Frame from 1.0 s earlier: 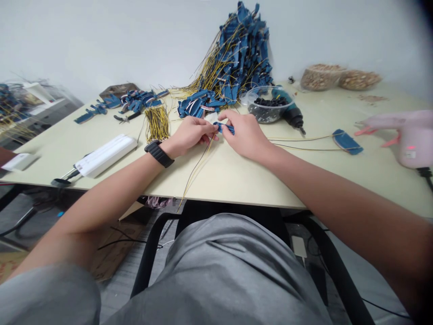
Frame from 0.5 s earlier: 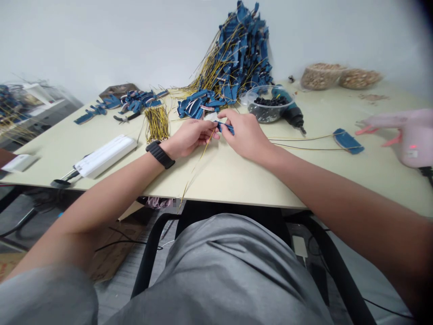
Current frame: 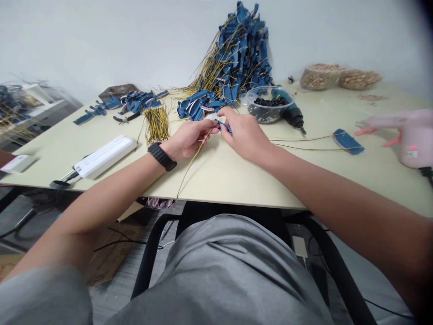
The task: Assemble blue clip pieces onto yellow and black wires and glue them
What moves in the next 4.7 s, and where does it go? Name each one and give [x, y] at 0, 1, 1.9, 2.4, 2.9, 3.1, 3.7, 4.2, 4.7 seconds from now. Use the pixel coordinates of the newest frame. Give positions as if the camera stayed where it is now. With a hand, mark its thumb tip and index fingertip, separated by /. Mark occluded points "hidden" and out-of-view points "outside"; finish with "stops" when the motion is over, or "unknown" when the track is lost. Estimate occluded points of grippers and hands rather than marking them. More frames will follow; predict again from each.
yellow and black wire pair: [191, 162] [182, 153] [185, 158] [185, 162] [188, 158] [186, 160] [187, 162] stops
left hand: [216, 123]/[216, 125] [215, 121]/[213, 122] [215, 118]/[214, 123] [218, 119]/[215, 123] [211, 117]/[209, 119] [220, 118]/[219, 123] [220, 121]/[220, 125] stops

